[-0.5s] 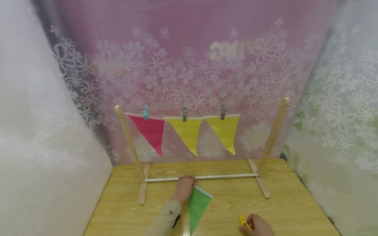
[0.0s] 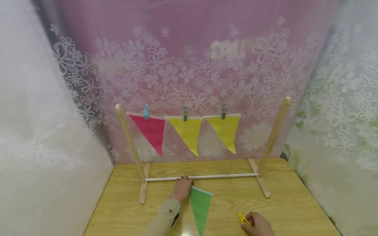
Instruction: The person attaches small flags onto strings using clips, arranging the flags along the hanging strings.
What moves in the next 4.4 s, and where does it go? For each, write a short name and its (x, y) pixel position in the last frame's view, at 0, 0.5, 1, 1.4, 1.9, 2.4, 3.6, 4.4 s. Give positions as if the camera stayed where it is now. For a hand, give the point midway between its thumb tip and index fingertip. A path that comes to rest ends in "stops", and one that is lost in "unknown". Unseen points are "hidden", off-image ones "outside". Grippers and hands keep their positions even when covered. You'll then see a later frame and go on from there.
green triangular flag: (201, 205) (204, 207) (206, 206) (206, 207) (206, 208) (213, 203) (231, 183) (239, 172)
yellow clothespin: (244, 220) (244, 215) (244, 210) (245, 205) (247, 201) (249, 196) (256, 174) (263, 160)
left hand: (196, 185) (197, 190) (196, 192) (195, 192) (201, 189) (208, 184) (220, 170) (227, 159)
right hand: (246, 222) (248, 216) (248, 208) (249, 202) (254, 193) (255, 185) (261, 167) (269, 154)

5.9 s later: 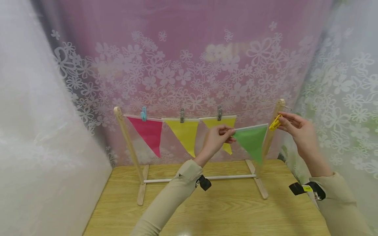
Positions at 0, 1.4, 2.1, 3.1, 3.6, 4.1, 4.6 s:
green triangular flag: (253, 139) (257, 125) stops
yellow clothespin: (275, 123) (261, 99) (256, 105) (255, 109) stops
left hand: (239, 131) (245, 116) stops
right hand: (281, 116) (264, 91) (257, 97) (256, 100) stops

